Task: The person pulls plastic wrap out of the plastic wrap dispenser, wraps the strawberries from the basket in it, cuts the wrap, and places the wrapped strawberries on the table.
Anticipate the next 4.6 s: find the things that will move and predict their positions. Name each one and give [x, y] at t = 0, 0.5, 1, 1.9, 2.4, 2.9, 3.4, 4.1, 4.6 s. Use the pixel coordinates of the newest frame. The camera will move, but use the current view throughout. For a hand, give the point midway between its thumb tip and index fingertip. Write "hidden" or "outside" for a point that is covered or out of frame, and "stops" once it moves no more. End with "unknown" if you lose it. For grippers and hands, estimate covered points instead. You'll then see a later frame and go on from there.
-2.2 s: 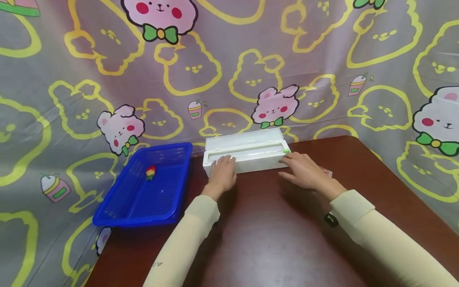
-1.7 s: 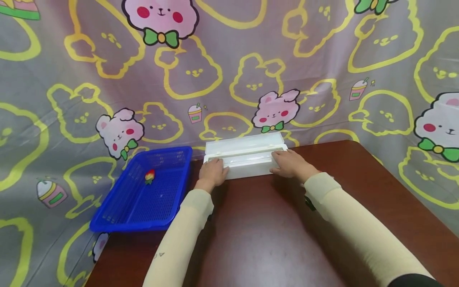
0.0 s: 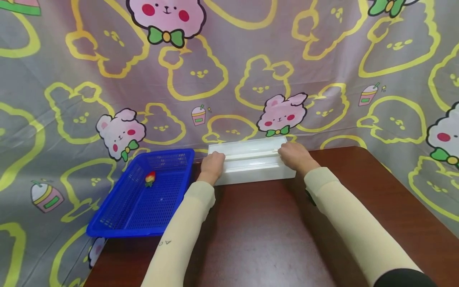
clear plastic wrap sheet: [251, 163] [252, 162] [252, 161] [252, 161] [253, 161] [253, 162] [254, 166] [257, 177] [256, 204]
left hand: [220, 162] [217, 163] [214, 163] [209, 166] [206, 168] [206, 169] [204, 173] [201, 196] [208, 239]
right hand: [284, 156] [289, 156] [291, 155] [297, 156] [299, 155] [305, 155] [311, 158] [322, 182] [314, 226]

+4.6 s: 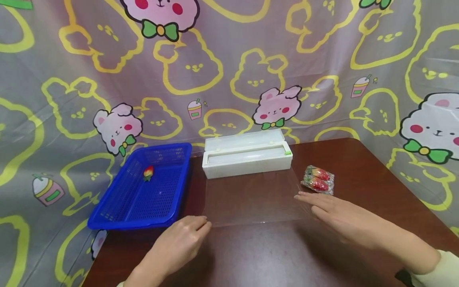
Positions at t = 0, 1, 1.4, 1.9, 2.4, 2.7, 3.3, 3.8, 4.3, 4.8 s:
clear plastic wrap sheet: [252, 194] [253, 201] [253, 202] [254, 203] [253, 202] [254, 203] [255, 200] [255, 197] [255, 197] [252, 199]
left hand: [206, 228] [214, 247] [217, 247] [216, 254] [227, 238] [243, 207] [242, 194] [241, 193] [242, 192] [230, 168]
right hand: [306, 213] [303, 229] [301, 229] [307, 240] [296, 228] [272, 201] [270, 190] [270, 189] [274, 197] [274, 197]

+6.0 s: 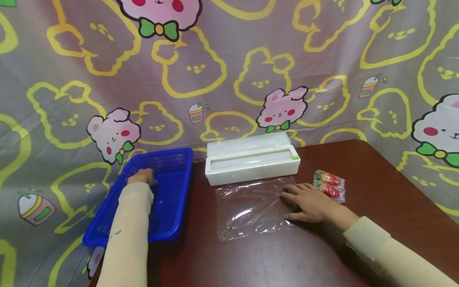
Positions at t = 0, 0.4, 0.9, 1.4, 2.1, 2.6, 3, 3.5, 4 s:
red strawberry with green leaves: [152, 184] [154, 185] [153, 188] [154, 177] [202, 168] [257, 189] [262, 195] [263, 205] [263, 206]
left hand: [152, 181] [151, 189] [150, 192] [153, 181] [204, 169] [259, 191] [262, 197] [262, 208] [263, 207]
right hand: [283, 205] [283, 206] [282, 206] [285, 206] [283, 194] [267, 193] [268, 199] [269, 210] [269, 210]

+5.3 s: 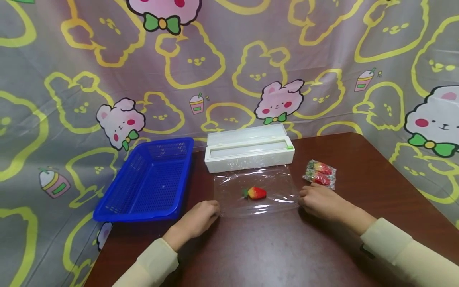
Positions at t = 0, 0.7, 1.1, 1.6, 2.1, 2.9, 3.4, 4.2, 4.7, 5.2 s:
left hand: [217, 218] [217, 209] [215, 200] [213, 190] [214, 194] [217, 192] [233, 196] [214, 201] [220, 199] [225, 201]
right hand: [303, 207] [303, 202] [301, 194] [298, 183] [298, 185] [289, 179] [278, 192] [298, 190] [293, 191] [292, 192]

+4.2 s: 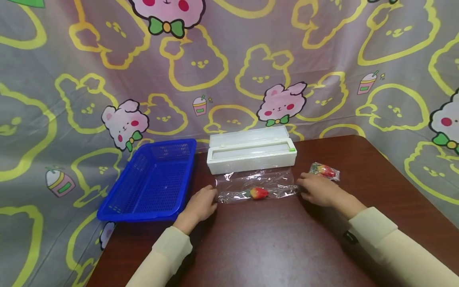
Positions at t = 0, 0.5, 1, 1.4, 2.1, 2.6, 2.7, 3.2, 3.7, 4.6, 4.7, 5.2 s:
red strawberry with green leaves: [258, 193] [258, 193] [258, 193] [258, 193] [256, 192] [256, 188] [257, 188] [256, 183] stops
left hand: [216, 202] [222, 200] [227, 202] [222, 198] [222, 196] [221, 192] [221, 190] [220, 185] [220, 184] [232, 187] [229, 187] [225, 189]
right hand: [299, 192] [295, 193] [294, 194] [293, 192] [293, 192] [295, 189] [295, 187] [291, 178] [288, 175] [277, 182] [280, 182] [283, 181]

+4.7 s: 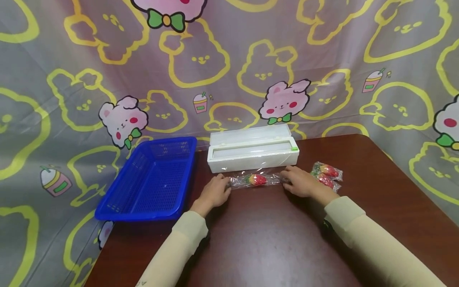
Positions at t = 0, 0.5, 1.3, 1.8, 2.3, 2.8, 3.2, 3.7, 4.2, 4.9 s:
left hand: [230, 187] [225, 188] [225, 186] [226, 188] [229, 191] [230, 192] [230, 190] [237, 181] [258, 167] [295, 153]
right hand: [282, 182] [286, 181] [288, 183] [290, 184] [289, 186] [289, 185] [296, 161] [290, 149] stops

